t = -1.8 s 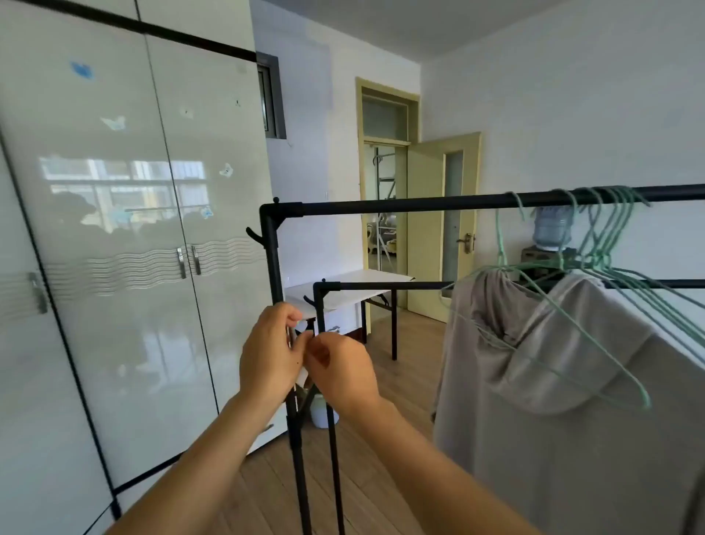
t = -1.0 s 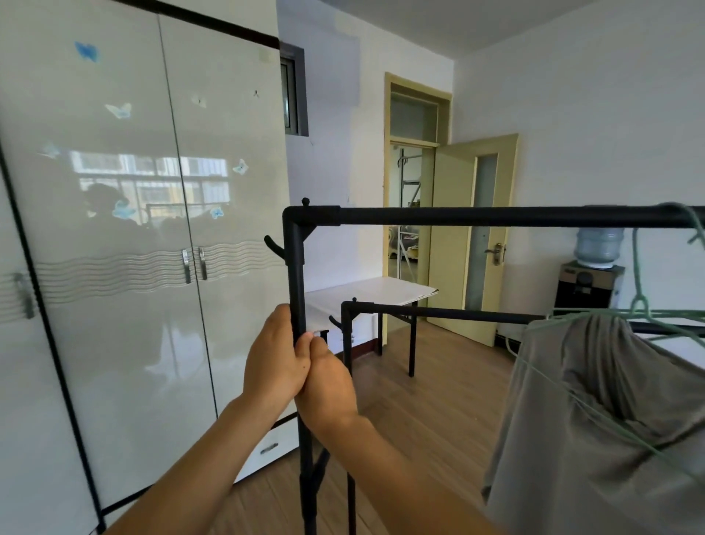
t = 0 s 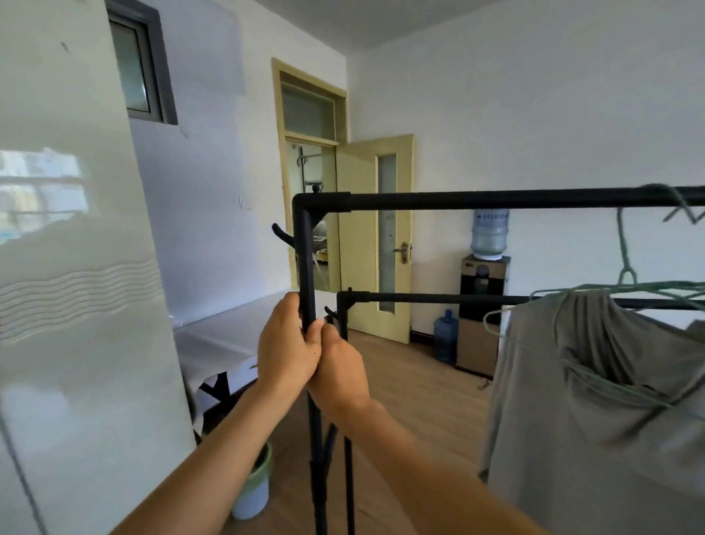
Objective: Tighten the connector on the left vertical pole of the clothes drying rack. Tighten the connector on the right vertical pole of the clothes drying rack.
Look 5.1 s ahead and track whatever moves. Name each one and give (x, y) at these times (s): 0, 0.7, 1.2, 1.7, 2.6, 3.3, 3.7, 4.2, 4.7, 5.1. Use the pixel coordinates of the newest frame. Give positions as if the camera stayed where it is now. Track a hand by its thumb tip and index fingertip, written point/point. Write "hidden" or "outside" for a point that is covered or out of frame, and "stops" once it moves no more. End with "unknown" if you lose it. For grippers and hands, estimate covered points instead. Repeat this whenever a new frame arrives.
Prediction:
black clothes drying rack: (485, 300) (494, 264) (516, 249) (534, 247) outside stops
left hand: (321, 315)/(307, 301) (385, 263)/(373, 252) (427, 244)/(422, 242) (449, 240)/(444, 237) (456, 235)/(448, 226) (582, 219)/(584, 219) outside outside outside outside
right hand: (305, 344)/(311, 335) (375, 282)/(378, 275) (419, 257)/(422, 254) (442, 250)/(445, 249) (456, 244)/(455, 248) (582, 232)/(576, 239) outside outside outside outside

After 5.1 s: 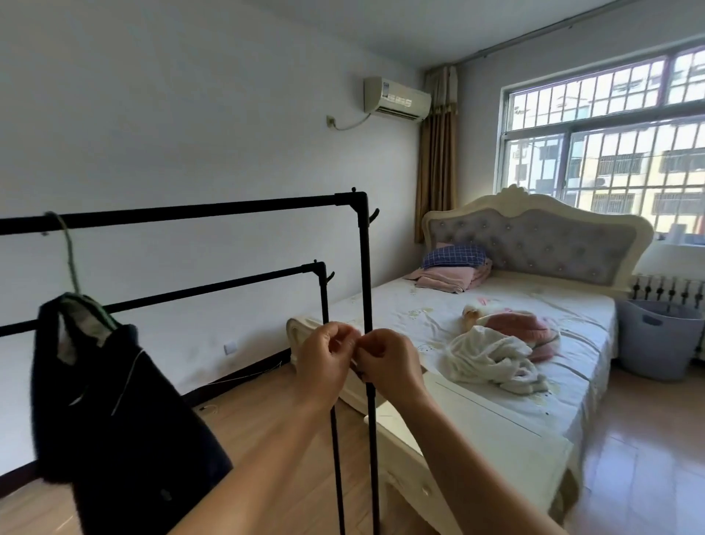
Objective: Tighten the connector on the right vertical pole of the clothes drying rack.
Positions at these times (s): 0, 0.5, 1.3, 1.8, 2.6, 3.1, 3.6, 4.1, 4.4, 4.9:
black clothes drying rack: (187, 292) (187, 292) (242, 254) (220, 247) (197, 242) (188, 238) (187, 234) (197, 230) (205, 227) (210, 227)
left hand: (358, 331)/(362, 334) (370, 284)/(360, 273) (335, 255)/(335, 254) (303, 244)/(302, 245) (265, 241)/(265, 241) (249, 238)/(249, 237) (240, 232)/(240, 233) (245, 228)/(245, 229) (252, 224)/(251, 225) (257, 224)/(256, 225)
right hand: (354, 348)/(352, 353) (366, 293)/(369, 284) (332, 267)/(333, 267) (302, 255)/(300, 256) (265, 249)/(263, 249) (249, 243)/(246, 245) (240, 238)/(239, 239) (245, 233)/(244, 235) (251, 229)/(250, 231) (257, 229)/(255, 230)

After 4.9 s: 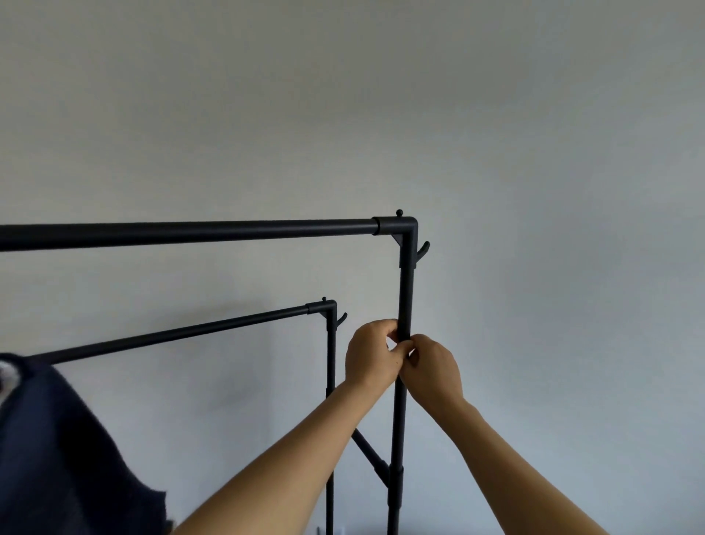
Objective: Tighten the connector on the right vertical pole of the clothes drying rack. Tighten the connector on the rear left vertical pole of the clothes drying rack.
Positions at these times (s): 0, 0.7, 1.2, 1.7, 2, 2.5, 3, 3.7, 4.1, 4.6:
black clothes drying rack: (209, 328) outside outside outside outside outside outside outside outside outside
left hand: (414, 338)/(411, 340) (331, 279)/(339, 271) outside unknown
right hand: (410, 353)/(403, 355) (330, 293)/(340, 303) outside unknown

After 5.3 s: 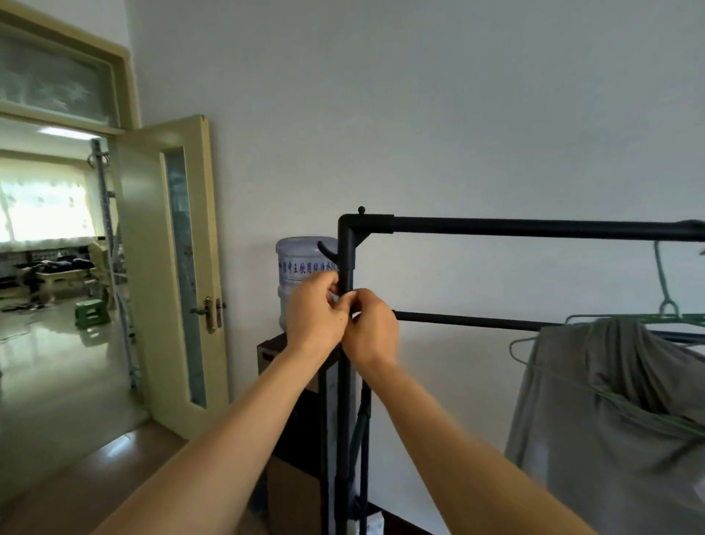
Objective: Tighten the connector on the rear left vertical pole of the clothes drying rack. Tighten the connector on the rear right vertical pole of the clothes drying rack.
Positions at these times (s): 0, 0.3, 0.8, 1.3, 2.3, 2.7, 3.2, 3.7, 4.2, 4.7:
black clothes drying rack: (518, 324) (535, 316) (562, 313) (564, 305) (555, 304) (561, 305) outside stops
left hand: (353, 290)/(346, 290) (374, 275)/(370, 275) (387, 268)/(384, 267) (400, 258)/(398, 257) (400, 261)/(398, 257) (394, 270)/(394, 258) (411, 279)/(413, 278) (550, 286)/(550, 284) outside outside
right hand: (342, 304)/(340, 305) (367, 286)/(365, 285) (385, 280)/(379, 278) (398, 266)/(394, 265) (398, 270)/(396, 265) (392, 275)/(389, 271) (413, 289)/(407, 285) (550, 299)/(537, 291) outside outside

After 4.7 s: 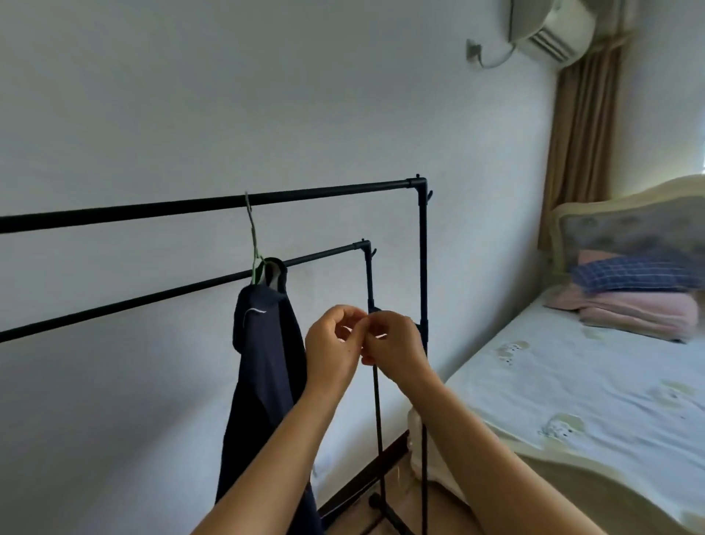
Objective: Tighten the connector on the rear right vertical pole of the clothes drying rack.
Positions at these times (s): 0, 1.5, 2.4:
black clothes drying rack: (220, 280) (340, 238) (333, 241)
left hand: (366, 317)/(369, 317) (415, 250)/(417, 247) (408, 251)/(412, 246)
right hand: (366, 334)/(354, 329) (413, 241)/(411, 240) (409, 242)/(407, 241)

